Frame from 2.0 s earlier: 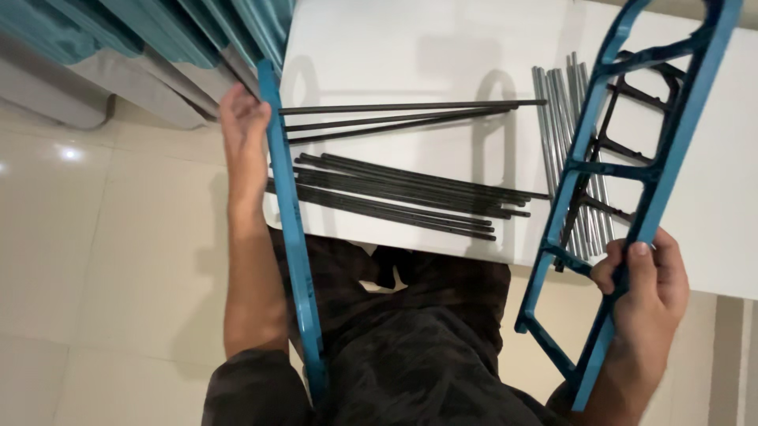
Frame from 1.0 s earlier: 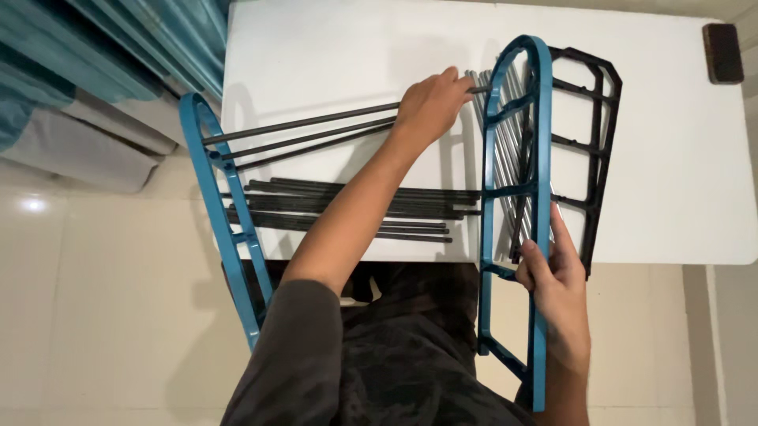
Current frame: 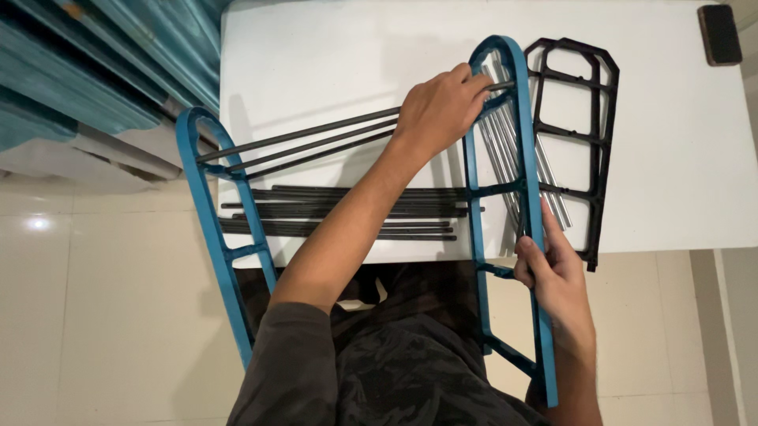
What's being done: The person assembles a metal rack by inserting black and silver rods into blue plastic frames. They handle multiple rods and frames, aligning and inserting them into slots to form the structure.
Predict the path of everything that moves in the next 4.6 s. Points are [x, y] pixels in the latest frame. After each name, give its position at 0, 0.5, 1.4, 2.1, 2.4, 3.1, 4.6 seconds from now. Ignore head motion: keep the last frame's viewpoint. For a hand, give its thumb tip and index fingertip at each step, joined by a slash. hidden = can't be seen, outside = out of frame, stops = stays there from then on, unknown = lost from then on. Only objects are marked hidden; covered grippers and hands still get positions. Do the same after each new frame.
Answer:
blue plastic side frame: [505, 199] [503, 203] [521, 208] [512, 213] [508, 217] [514, 216] [514, 213]
blue plastic side frame: [237, 246] [236, 247] [232, 244] [227, 253] [228, 257] [228, 265] [223, 265]
black rod: [355, 121] [351, 122] [350, 121] [335, 135] stops
black rod: [346, 136] [346, 136] [346, 136] [347, 143] [347, 145] [345, 152] [341, 151]
left hand: [485, 94]/[484, 84] [485, 98]/[488, 89] [492, 113]/[510, 101] [461, 118]/[478, 109] [469, 119]/[477, 112] [483, 120]/[481, 112] [497, 127]/[490, 101]
right hand: [521, 241]/[540, 199] [524, 254]/[538, 203] [542, 260]/[556, 208] [535, 264]/[550, 213] [528, 264]/[542, 215] stops

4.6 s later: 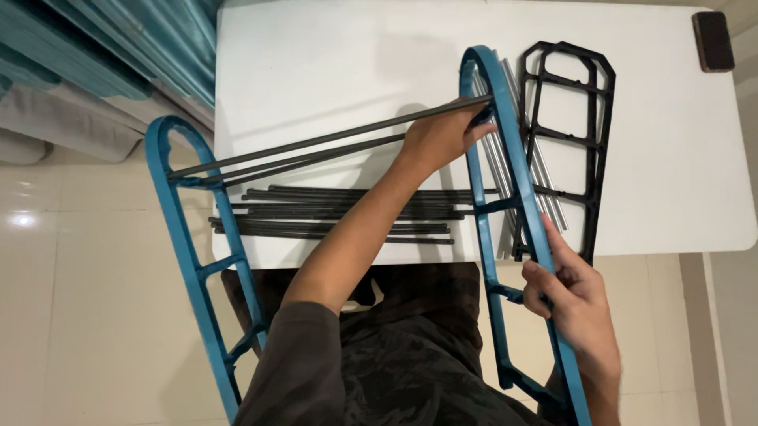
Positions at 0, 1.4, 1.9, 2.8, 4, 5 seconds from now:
blue plastic side frame: [509, 214] [499, 211] [490, 213] [496, 212] stops
left hand: [493, 129]/[486, 102] [524, 415]/[570, 380] outside [452, 151]/[449, 134] [444, 146]/[451, 132] [439, 147]/[447, 135]

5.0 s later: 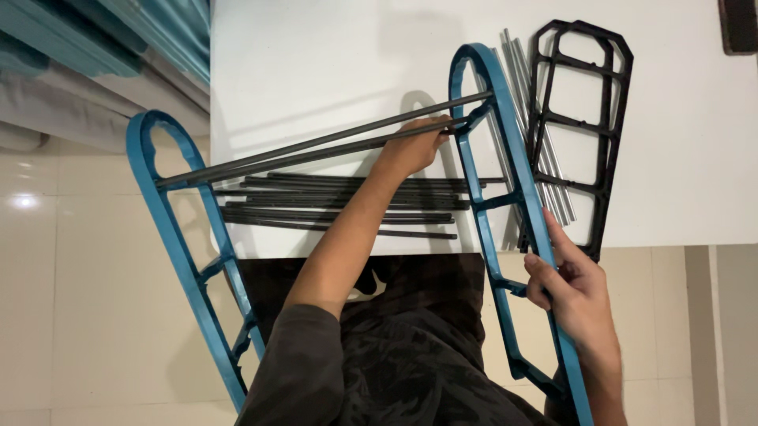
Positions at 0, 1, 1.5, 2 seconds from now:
blue plastic side frame: [506, 211] [501, 211] [492, 211] [486, 209]
blue plastic side frame: [210, 267] [194, 251] [194, 249] [189, 255]
black rod: [340, 230] [340, 230] [336, 241] [334, 249]
left hand: [444, 136]/[451, 123] [442, 137]/[451, 125] [448, 136]/[444, 125] [470, 135]/[436, 95]
right hand: [528, 261]/[542, 212] [521, 262]/[536, 212] [509, 259]/[521, 210] [502, 259]/[515, 212]

